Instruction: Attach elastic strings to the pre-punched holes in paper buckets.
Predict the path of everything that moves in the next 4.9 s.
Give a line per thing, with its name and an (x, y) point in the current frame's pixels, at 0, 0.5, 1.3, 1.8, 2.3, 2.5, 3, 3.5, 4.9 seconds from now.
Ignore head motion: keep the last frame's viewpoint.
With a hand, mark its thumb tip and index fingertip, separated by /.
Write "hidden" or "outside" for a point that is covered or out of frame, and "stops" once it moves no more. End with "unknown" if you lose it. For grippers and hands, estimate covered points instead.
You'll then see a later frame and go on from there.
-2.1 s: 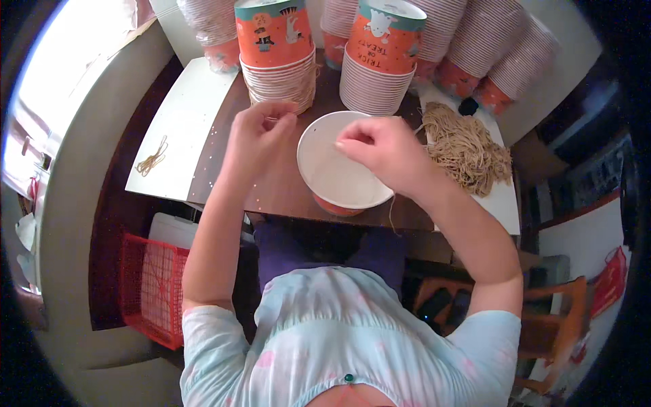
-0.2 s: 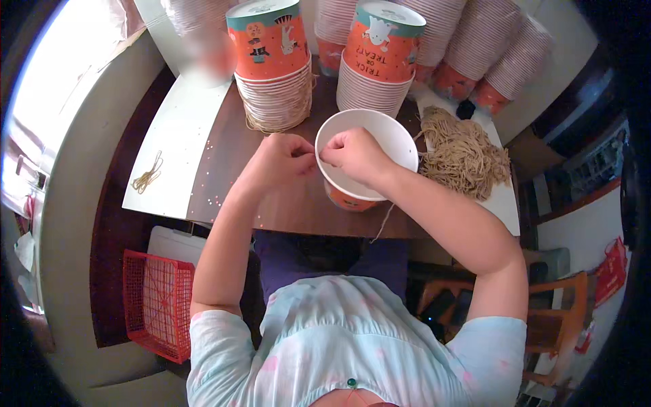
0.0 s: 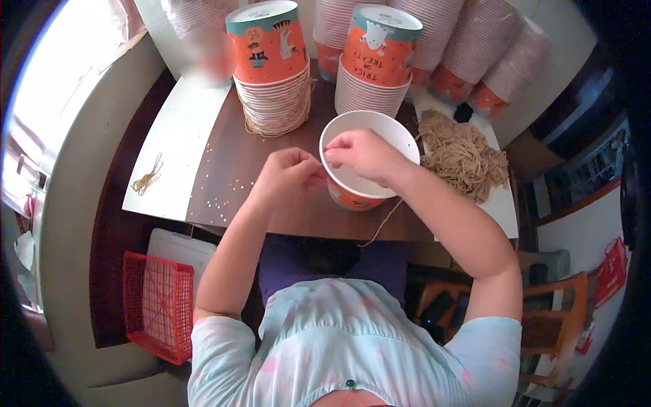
orange paper bucket with white interior: (367, 165) (366, 160) (359, 160) (358, 160) (342, 154) (347, 153) stops
tan elastic string: (389, 217) (366, 248) (339, 204) (341, 198) (336, 204) (335, 195) (336, 203) (339, 202) (333, 198)
left hand: (316, 164)/(317, 167) (308, 195)/(317, 196) (339, 226)/(338, 221) (331, 217)/(337, 196) (332, 207)/(329, 200) (331, 203)/(329, 197) (328, 205)/(331, 191) (331, 205)/(331, 192) (330, 203)/(328, 196)
right hand: (327, 157)/(326, 155) (362, 195)/(361, 187) (342, 218)/(343, 216) (339, 221)/(341, 219) (343, 212)/(351, 211) (345, 214)/(353, 212) (348, 222)/(352, 203) (348, 215)/(351, 207) (343, 204)/(346, 198)

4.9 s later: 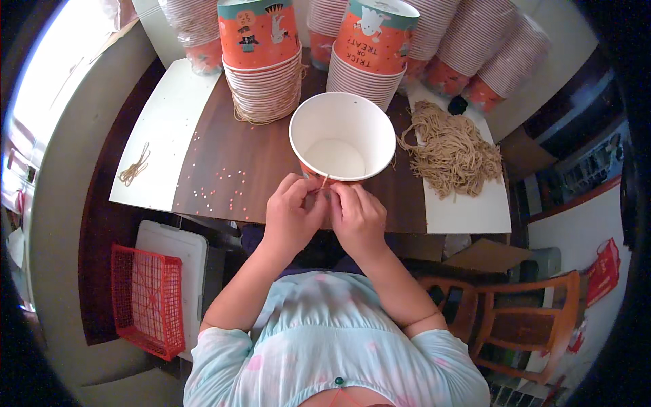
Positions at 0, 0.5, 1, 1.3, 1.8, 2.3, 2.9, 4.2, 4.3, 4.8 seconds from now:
orange paper bucket with white interior: (342, 139) (322, 137) (311, 138) (316, 138) (317, 138) (313, 138) (310, 139) (302, 142) stops
tan elastic string: (323, 186) (317, 190) (316, 188) (316, 186) (316, 183) (314, 188) (316, 188) (311, 207) (315, 208) (335, 211)
left hand: (320, 192)/(318, 184) (314, 191)/(320, 195) (312, 194)/(313, 197) (314, 194)/(311, 196) (314, 199)/(310, 187) (309, 200)/(307, 192) (303, 192)/(305, 191) (306, 220)/(312, 219) (311, 228)/(315, 226) (324, 248)/(331, 246)
right hand: (334, 193)/(338, 186) (323, 194)/(318, 185) (323, 187)/(316, 188) (325, 185)/(319, 183) (324, 187)/(317, 186) (324, 187)/(317, 184) (326, 182)/(327, 184) (316, 199)/(313, 196) (319, 195)/(316, 192) (334, 178)/(335, 174)

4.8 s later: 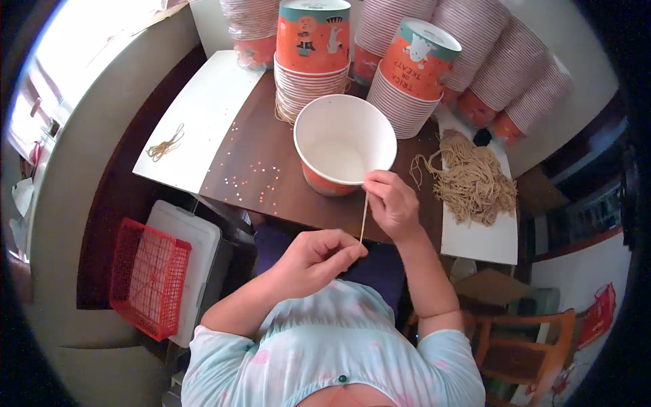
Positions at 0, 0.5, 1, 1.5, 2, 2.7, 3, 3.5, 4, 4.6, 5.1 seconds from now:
orange paper bucket with white interior: (343, 146) (373, 160) stops
tan elastic string: (364, 217) (362, 234) (365, 223) (375, 234) (358, 228) (401, 206) (409, 214) (404, 213) (395, 217) (403, 213) (404, 216)
left hand: (351, 249)/(356, 249) (302, 264)/(306, 273) (327, 216)/(343, 243) (351, 245)/(355, 255) (344, 213)/(358, 231) (354, 238)/(354, 249) (352, 237)/(351, 246) (349, 245)/(348, 246) (369, 335)/(396, 328) (391, 396)/outside (381, 397)/outside
right hand: (366, 188)/(368, 183) (397, 237)/(414, 183) (386, 214)/(387, 215) (363, 267)/(367, 204) (370, 228)/(370, 221) (358, 253)/(360, 209) (357, 246)/(359, 232) (364, 247)/(369, 241) (385, 244)/(388, 242) (400, 240)/(402, 241) (407, 237)/(410, 238)

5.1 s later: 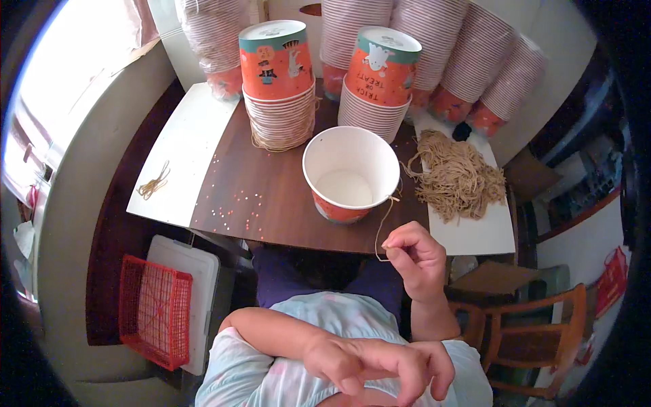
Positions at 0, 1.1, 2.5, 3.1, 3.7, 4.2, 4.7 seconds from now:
orange paper bucket with white interior: (350, 174) (350, 174) (360, 187) (361, 186) (366, 179) (368, 182) (370, 197)
tan elastic string: (380, 226) (385, 236) (395, 222) (396, 224) (326, 185) (347, 207) (348, 203)
left hand: (353, 403)/outside (340, 191)/(337, 173) (312, 166)/(316, 163) (315, 166)/(322, 163) (308, 186)/(315, 191) (314, 201)/(319, 208) (335, 209)/(342, 210)
right hand: (387, 246)/(390, 247) (425, 230)/(426, 229) (326, 167)/(328, 170) (323, 165)/(326, 170) (341, 190)/(337, 174) (368, 221)/(366, 209) (345, 213)/(347, 206)

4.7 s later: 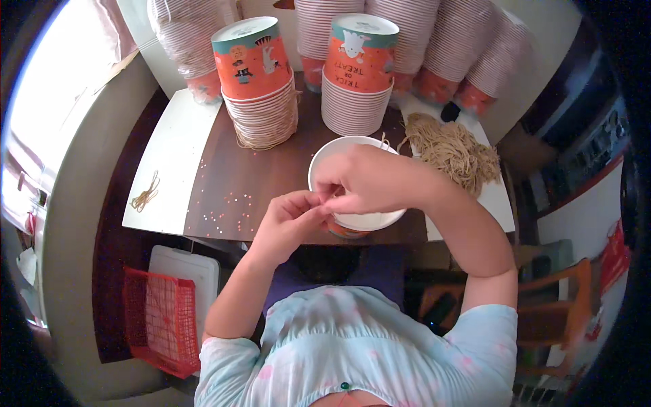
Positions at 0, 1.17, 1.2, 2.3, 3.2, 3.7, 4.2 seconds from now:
orange paper bucket with white interior: (357, 187) (348, 192) (348, 191) (290, 181) (289, 180) stops
tan elastic string: (335, 195) (344, 204) (344, 203) (289, 187) stops
left hand: (323, 203)/(330, 203) (310, 237)/(306, 232) (312, 238)/(307, 233) (304, 236)/(302, 233) (302, 236)/(302, 232) (296, 236)/(297, 234) (294, 232)/(295, 228)
right hand: (332, 207)/(334, 199) (333, 247)/(335, 245) (334, 247)/(334, 244) (321, 222)/(313, 226) (328, 212)/(318, 219) (311, 221)/(303, 224) (312, 226)/(308, 224)

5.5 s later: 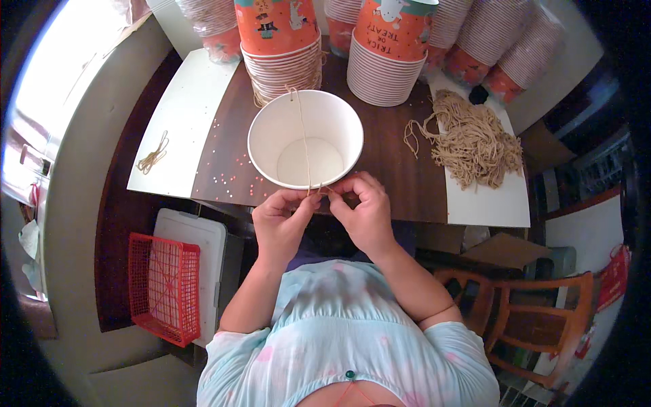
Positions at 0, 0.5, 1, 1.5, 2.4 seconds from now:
orange paper bucket with white interior: (305, 141) (308, 141) (304, 138) (306, 143) (345, 122)
tan elastic string: (305, 148) (305, 147) (300, 149) (292, 163) (331, 175)
left hand: (311, 196)/(312, 192) (311, 197)/(314, 195) (310, 204)/(309, 199) (298, 210)/(292, 213) (258, 162)/(273, 160)
right hand: (330, 198)/(338, 193) (334, 190)/(345, 189) (332, 208)/(336, 187) (322, 200)/(324, 195) (367, 90)/(368, 83)

